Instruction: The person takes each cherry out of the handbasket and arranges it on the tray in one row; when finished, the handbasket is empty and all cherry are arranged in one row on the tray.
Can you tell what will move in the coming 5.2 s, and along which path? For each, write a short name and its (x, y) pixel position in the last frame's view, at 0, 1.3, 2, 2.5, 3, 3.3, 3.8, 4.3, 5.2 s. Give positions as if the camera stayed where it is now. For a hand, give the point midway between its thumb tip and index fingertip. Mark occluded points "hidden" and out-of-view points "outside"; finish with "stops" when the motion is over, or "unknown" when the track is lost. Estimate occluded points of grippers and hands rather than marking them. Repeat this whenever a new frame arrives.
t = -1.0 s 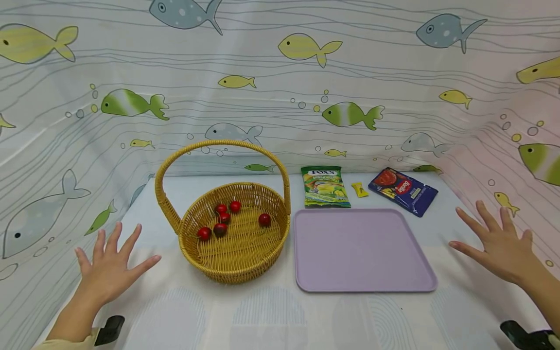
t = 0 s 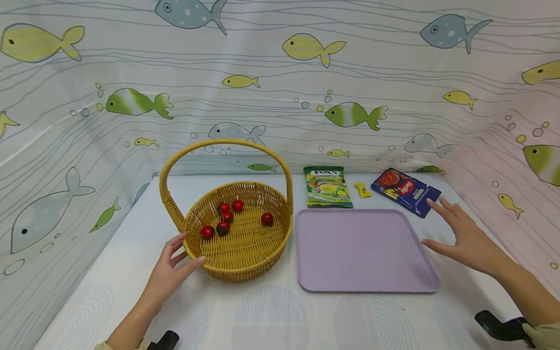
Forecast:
right hand: (424, 222) (339, 220) (301, 222) (281, 218) (254, 219) (235, 220) (216, 217) (213, 223) (215, 230)

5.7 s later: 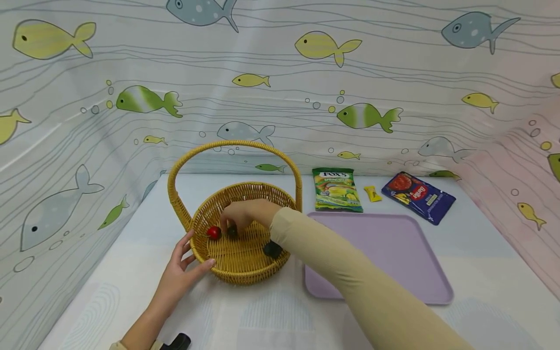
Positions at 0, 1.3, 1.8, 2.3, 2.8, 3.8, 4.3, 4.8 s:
dark red cherry: (232, 231) (292, 232) (320, 237) (325, 237) (323, 249) stops
right hand: (226, 234) (286, 237) (313, 242) (320, 241) (317, 252) (314, 238) (295, 230) (265, 227)

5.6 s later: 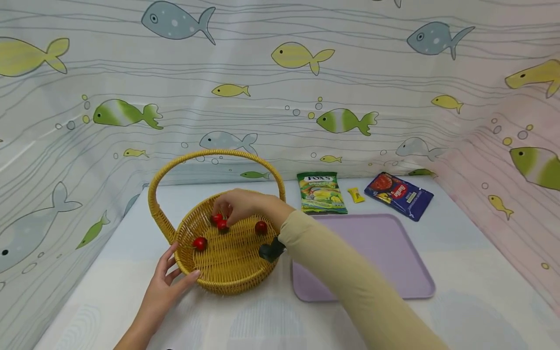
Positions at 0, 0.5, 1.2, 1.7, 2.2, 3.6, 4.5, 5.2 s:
red cherry: (223, 227) (222, 225) (227, 231) (223, 236) (226, 229) (294, 235) (327, 244) (328, 251)
right hand: (214, 223) (215, 225) (220, 231) (216, 241) (220, 233) (288, 239) (322, 249) (322, 253)

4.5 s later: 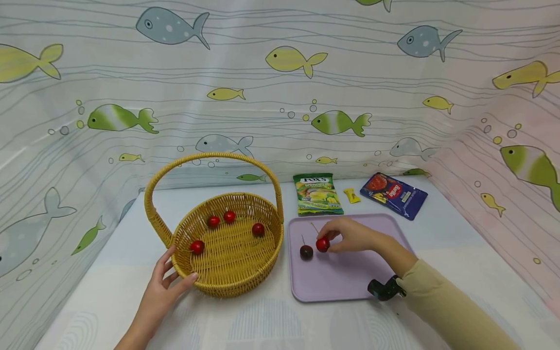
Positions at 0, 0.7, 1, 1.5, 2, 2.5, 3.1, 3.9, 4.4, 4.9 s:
right hand: (318, 249) (319, 254) (318, 254) (319, 253) (320, 250) (307, 234) (274, 234) (237, 230) (217, 225) (216, 220)

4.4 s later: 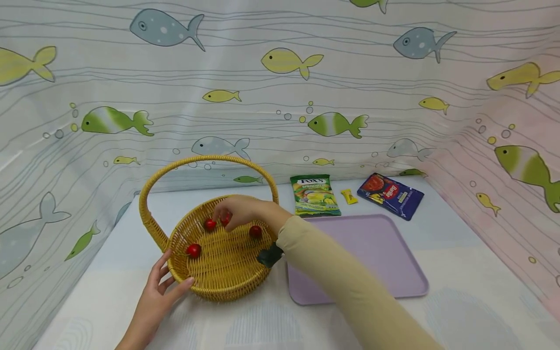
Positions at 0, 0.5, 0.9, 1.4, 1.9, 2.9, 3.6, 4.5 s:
red cherry: (226, 220) (226, 220) (227, 220) (229, 239) (226, 240) (223, 234) (263, 247) (321, 243)
right hand: (214, 228) (213, 222) (220, 223) (221, 238) (219, 242) (217, 240) (257, 255) (315, 251)

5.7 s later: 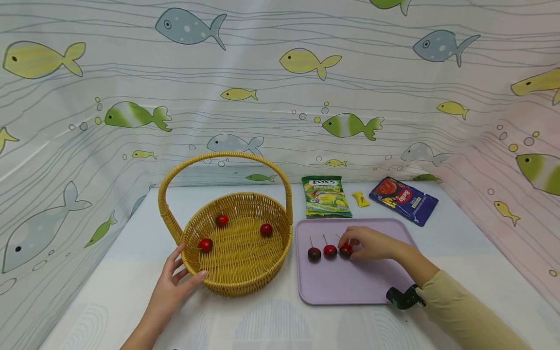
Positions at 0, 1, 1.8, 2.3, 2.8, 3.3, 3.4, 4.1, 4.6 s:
red cherry: (222, 221) (222, 221) (222, 221) (222, 221) (222, 221) (222, 221) (222, 221) (224, 228) (228, 234)
right hand: (341, 254) (317, 240) (269, 239) (242, 233) (227, 224) (225, 218) (223, 220) (219, 232) (222, 241)

